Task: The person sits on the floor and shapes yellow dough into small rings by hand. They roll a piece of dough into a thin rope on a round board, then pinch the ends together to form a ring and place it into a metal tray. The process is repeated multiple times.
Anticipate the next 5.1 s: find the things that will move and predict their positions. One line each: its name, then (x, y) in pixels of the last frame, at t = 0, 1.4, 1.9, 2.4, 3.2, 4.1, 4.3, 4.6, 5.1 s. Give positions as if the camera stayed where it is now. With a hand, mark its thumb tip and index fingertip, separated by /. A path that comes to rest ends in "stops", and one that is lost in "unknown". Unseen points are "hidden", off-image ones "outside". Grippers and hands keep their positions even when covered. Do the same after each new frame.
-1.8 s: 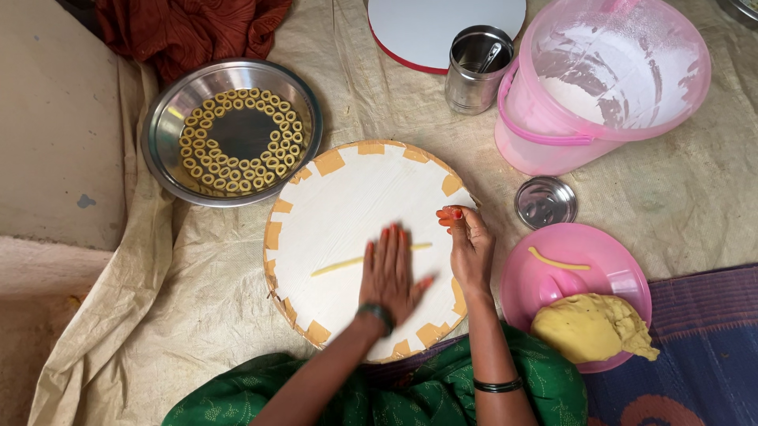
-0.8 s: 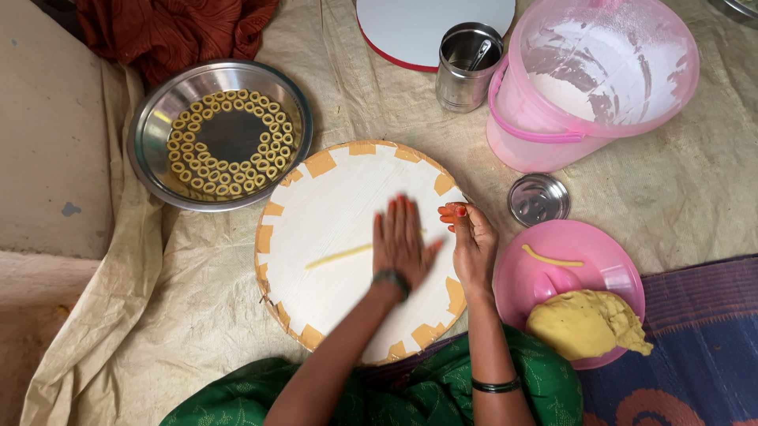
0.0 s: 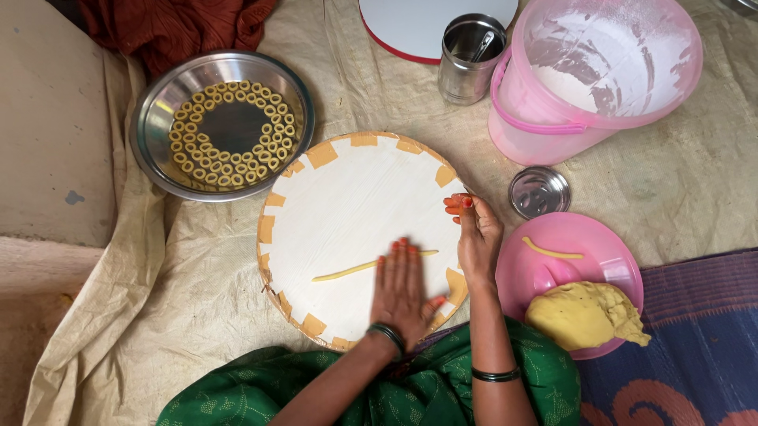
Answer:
yellow dough rope: (375, 264) (364, 208) (378, 260) (365, 208) (374, 222) (371, 239) stops
round white board with taped edge: (367, 243) (367, 243) (367, 243) (367, 243) (367, 243) (367, 243) (367, 251) (359, 258) (369, 267)
left hand: (447, 292)/(421, 243) (381, 177)/(350, 142) (400, 284)/(373, 237) (361, 176)/(333, 141) (361, 203)/(334, 165) (312, 262)/(280, 231) (342, 293)/(311, 246) (411, 285)/(377, 217) (381, 266)/(348, 214)
right hand: (466, 198)/(452, 199) (455, 199)/(443, 200) (451, 201)/(441, 202) (451, 200)/(441, 201) (450, 200)/(440, 201) (448, 213)/(445, 209) (443, 229)/(436, 228) (452, 235)/(443, 240) (479, 232)/(473, 226)

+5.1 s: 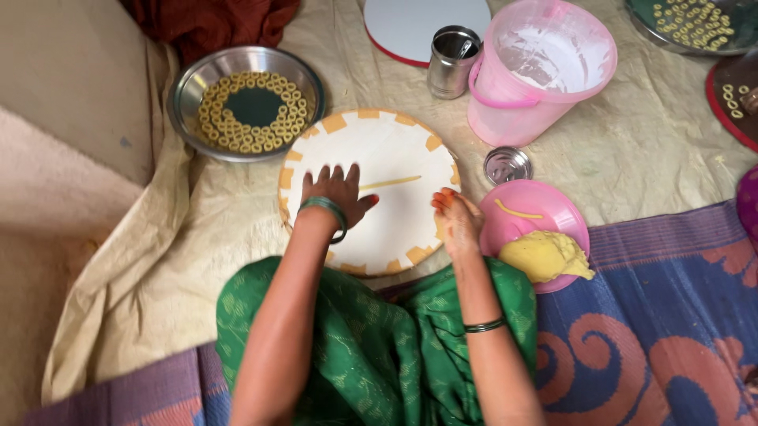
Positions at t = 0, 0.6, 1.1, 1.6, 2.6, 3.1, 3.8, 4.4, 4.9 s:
yellow dough rope: (370, 186) (370, 186) (370, 186) (370, 186) (370, 185) (366, 191) (366, 168) (366, 185) (366, 184)
left hand: (377, 196)/(353, 161) (359, 185)/(340, 162) (351, 181)/(331, 160) (344, 177)/(324, 155) (338, 170)/(322, 148) (335, 172)/(318, 151) (327, 167)/(306, 146) (319, 156)/(301, 144) (314, 151)/(296, 142)
right hand: (449, 191)/(445, 188) (473, 137)/(468, 140) (465, 140)/(467, 141) (464, 160)/(460, 123) (362, 178)/(368, 150) (362, 190)/(365, 163) (339, 150)/(346, 124) (331, 204)/(337, 173) (333, 204)/(335, 173)

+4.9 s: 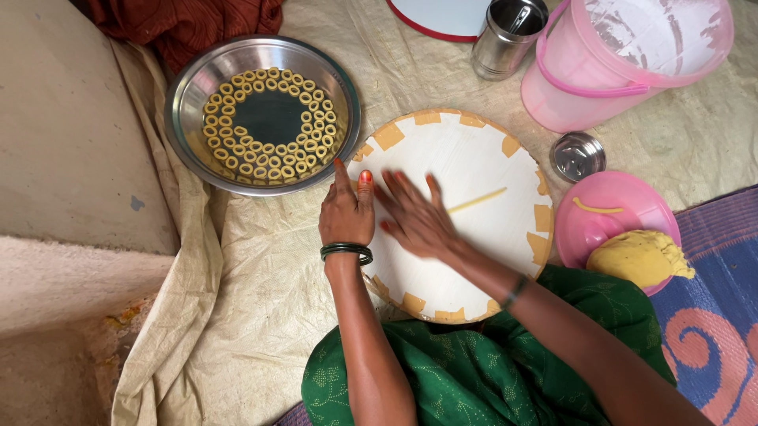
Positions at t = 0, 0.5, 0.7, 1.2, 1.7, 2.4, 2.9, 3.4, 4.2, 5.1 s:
yellow dough rope: (445, 212) (437, 202) (433, 196) (441, 228) (440, 215) (438, 209) (430, 204) (431, 190) (440, 197) (440, 198)
left hand: (370, 174)/(335, 159) (368, 173)/(334, 160) (365, 173)/(331, 161) (368, 171)/(333, 159) (366, 171)/(332, 160) (364, 180)/(334, 164) (373, 177)/(342, 162) (378, 179)/(347, 165) stops
right hand: (384, 224)/(380, 186) (372, 192)/(375, 152) (366, 174)/(366, 134) (379, 255)/(381, 211) (368, 232)/(366, 192) (368, 218)/(367, 177) (419, 215)/(427, 180) (410, 150)/(416, 116) (430, 150)/(431, 119) (442, 156)/(441, 123)

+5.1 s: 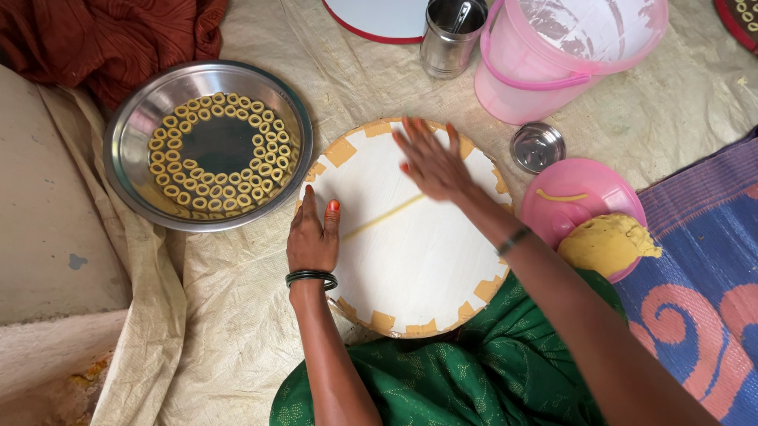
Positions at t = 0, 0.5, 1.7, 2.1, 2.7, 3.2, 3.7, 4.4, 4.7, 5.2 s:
yellow dough rope: (405, 205) (422, 233) (418, 231) (404, 208) (405, 210) (416, 228) (405, 211) (416, 230) (404, 204) (423, 243)
right hand: (401, 162)/(396, 129) (436, 218)/(426, 182) (395, 228)/(385, 192) (368, 176)/(364, 142) (367, 183)/(365, 148) (389, 223)/(379, 188) (343, 193)/(341, 156) (363, 243)/(356, 206) (332, 188)/(330, 152) (369, 278)/(360, 236)

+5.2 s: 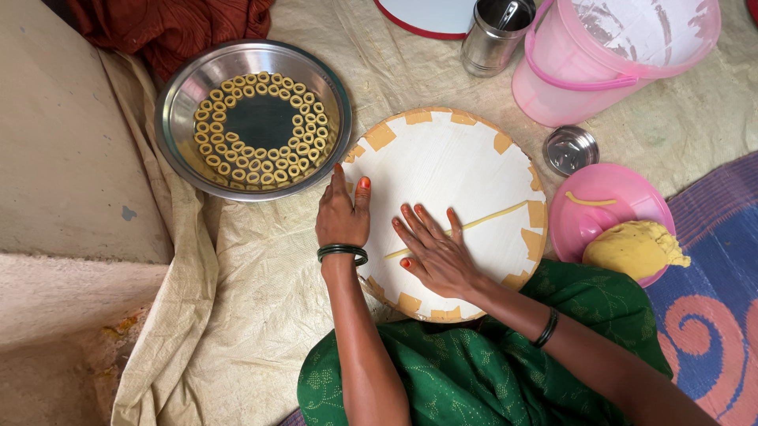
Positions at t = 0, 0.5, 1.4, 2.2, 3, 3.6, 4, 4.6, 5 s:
yellow dough rope: (456, 230) (437, 191) (431, 188) (432, 194) (451, 217) (450, 209) (453, 218) (448, 209) (450, 212)
right hand: (400, 258)/(395, 217) (362, 175)/(359, 136) (347, 184)/(343, 143) (346, 201)/(338, 163) (389, 248)/(384, 207) (422, 194)/(418, 161) (431, 216)/(421, 179) (442, 195)/(434, 160) (445, 198)/(440, 164)

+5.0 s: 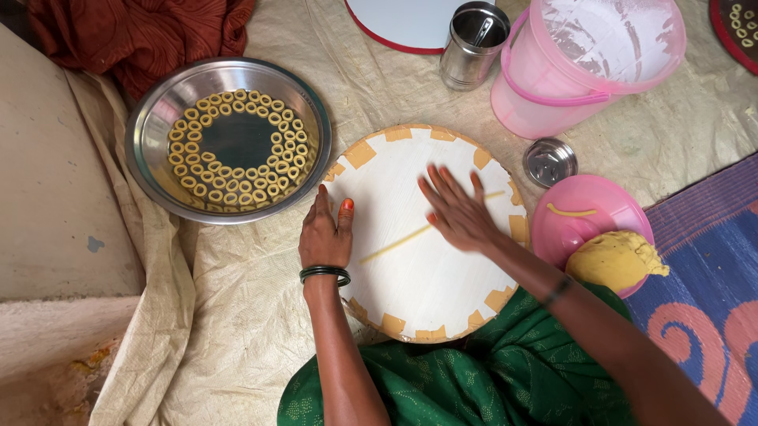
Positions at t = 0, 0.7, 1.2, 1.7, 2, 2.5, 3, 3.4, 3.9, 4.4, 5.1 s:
yellow dough rope: (432, 226) (438, 231) (422, 200) (441, 241) (429, 217) (439, 236) (426, 213) (434, 235) (428, 219) (429, 243) (423, 224)
left hand: (349, 201)/(317, 187) (350, 201)/(318, 187) (346, 200)/(315, 185) (346, 198)/(315, 184) (344, 198)/(312, 184) (341, 196)/(310, 182) (342, 197)/(308, 182) (339, 196)/(308, 182) (339, 198)/(306, 183) (334, 195)/(302, 182) (331, 197)/(300, 185)
right hand: (427, 212)/(422, 178) (438, 224)/(432, 188) (365, 174)/(366, 138) (402, 257)/(394, 220) (360, 207)/(358, 172) (382, 253)/(373, 216) (348, 208)/(343, 169) (363, 259)/(357, 220) (344, 225)/(339, 186) (354, 281)/(349, 243) (339, 255)/(331, 213)

